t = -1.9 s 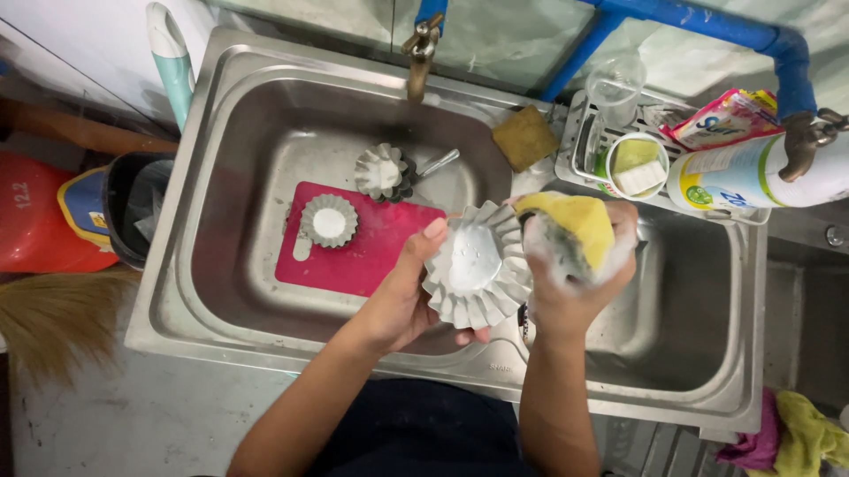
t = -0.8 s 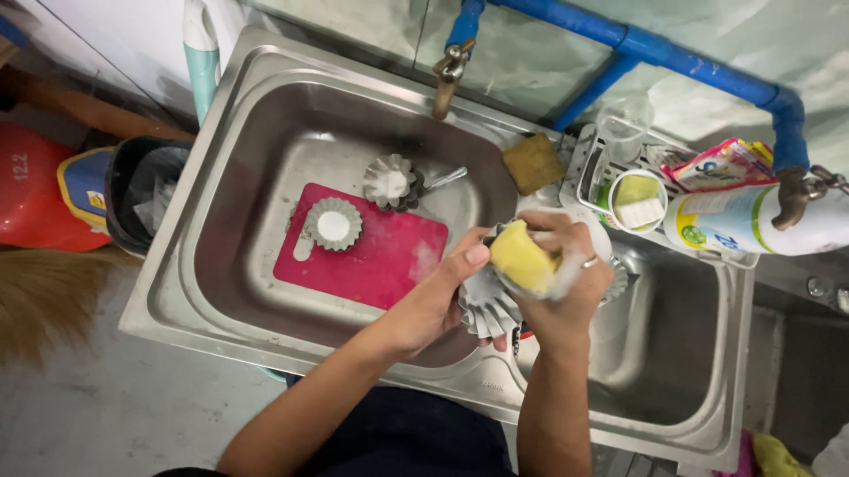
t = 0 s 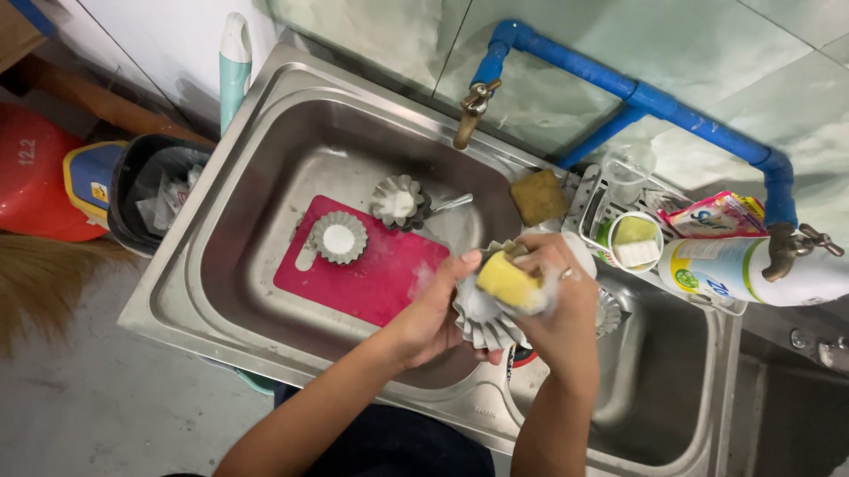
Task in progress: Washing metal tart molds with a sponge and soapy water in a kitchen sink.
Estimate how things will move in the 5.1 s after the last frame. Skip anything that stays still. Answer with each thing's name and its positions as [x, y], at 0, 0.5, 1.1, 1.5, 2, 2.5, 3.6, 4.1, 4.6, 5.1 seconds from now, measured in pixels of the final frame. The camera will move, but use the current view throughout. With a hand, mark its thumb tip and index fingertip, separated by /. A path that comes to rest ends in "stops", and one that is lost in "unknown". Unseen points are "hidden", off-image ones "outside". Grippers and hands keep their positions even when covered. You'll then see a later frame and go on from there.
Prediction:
yellow and green sponge: [511, 281] [563, 258] [491, 275] [514, 268] [613, 253] [560, 260] [504, 264] [501, 264] [639, 253] [495, 304]
fluted metal tart mold: [492, 299] [498, 301] [481, 299] [489, 303] [482, 276] [473, 261] [483, 241] [486, 235] [463, 234] [495, 249]
left hand: [476, 251]/[517, 302] [481, 252]/[518, 310] [465, 242]/[504, 294] [476, 249]/[508, 306] [449, 244]/[500, 269] [440, 229]/[490, 260] [466, 238]/[477, 204] [473, 234]/[480, 202] [470, 232]/[476, 241] [487, 260]/[492, 283]
right hand: [488, 286]/[519, 273] [523, 259]/[563, 259] [475, 283]/[497, 266] [489, 269]/[518, 261] [591, 254]/[684, 243] [519, 282]/[603, 240] [484, 277]/[493, 252] [482, 260]/[496, 237] [647, 279]/[663, 237] [460, 308]/[480, 293]

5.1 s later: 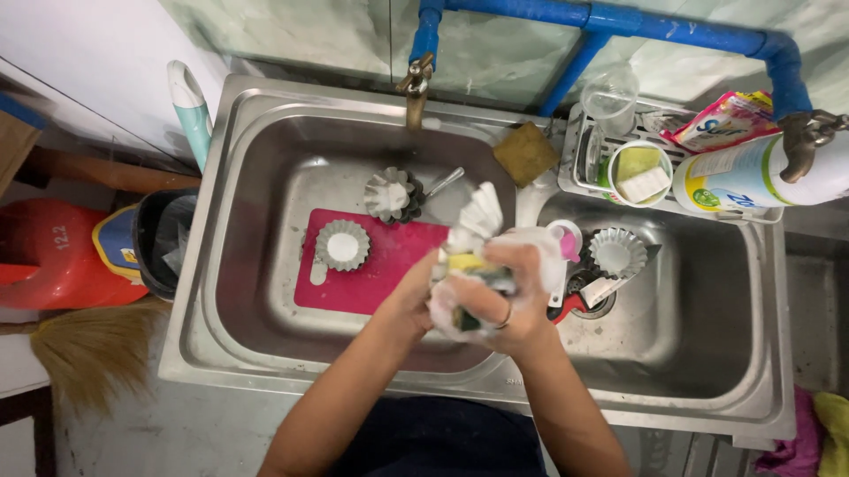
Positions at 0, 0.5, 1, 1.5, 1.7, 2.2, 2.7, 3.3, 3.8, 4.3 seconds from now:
yellow and green sponge: [475, 285] [496, 195] [490, 260] [575, 295] [631, 319] [673, 291] [672, 295] [685, 317] [674, 297] [600, 285]
fluted metal tart mold: [472, 228] [478, 246] [461, 223] [543, 273] [631, 269] [643, 251] [621, 263] [611, 253] stops
fluted metal tart mold: [342, 245] [342, 245] [342, 245] [342, 245] [342, 245] [342, 245] [342, 245] [344, 254] [358, 245] [377, 249]
left hand: [470, 240]/[478, 262] [488, 240]/[483, 261] [456, 215]/[453, 245] [503, 280]/[496, 304] [498, 288]/[498, 296] [373, 280]/[370, 280] [354, 292]/[347, 269] [351, 277]/[352, 274] [339, 242]/[344, 250] [338, 230]/[348, 251]
right hand: [442, 296]/[457, 278] [499, 204]/[505, 189] [460, 253]/[484, 240] [541, 291]/[565, 278] [616, 302]/[640, 294] [660, 279]/[676, 279] [654, 282]/[670, 289] [689, 296]/[698, 303] [713, 293]/[699, 285] [622, 287]/[619, 244]

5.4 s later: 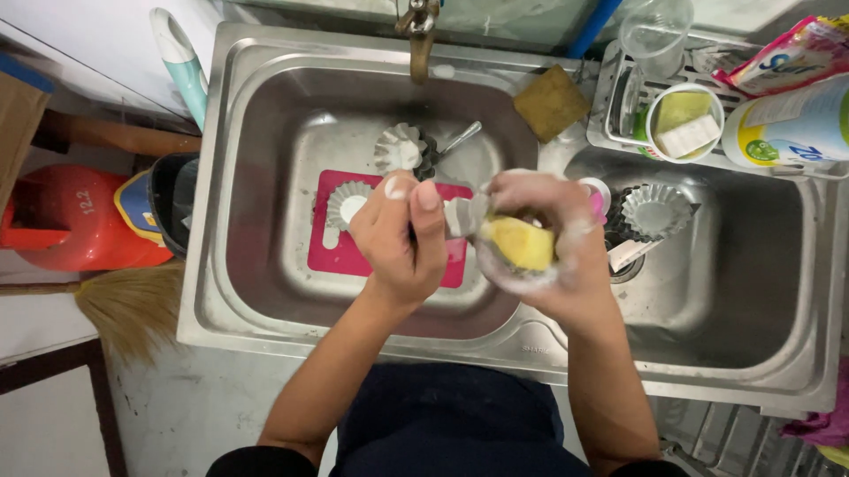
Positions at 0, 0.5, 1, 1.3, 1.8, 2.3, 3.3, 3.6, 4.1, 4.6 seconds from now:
yellow and green sponge: [520, 244] [516, 231] [541, 220] [499, 237] [498, 221] [539, 210] [530, 212] [537, 213] [544, 217] [519, 239]
left hand: [424, 193]/[418, 227] [411, 206]/[411, 238] [410, 191]/[416, 229] [383, 174]/[402, 218] [395, 177]/[407, 227] [389, 174]/[409, 222] [398, 184]/[415, 235] [372, 168]/[405, 211] [471, 195]/[459, 180] [466, 194]/[451, 195]
right hand: [476, 244]/[496, 205] [481, 223]/[477, 206] [488, 209]/[502, 187] [463, 248]/[490, 215] [468, 230]/[495, 198] [513, 188]/[517, 169] [494, 209]/[522, 187] [520, 181]/[528, 173] [511, 198]/[538, 178] [481, 233]/[495, 206]

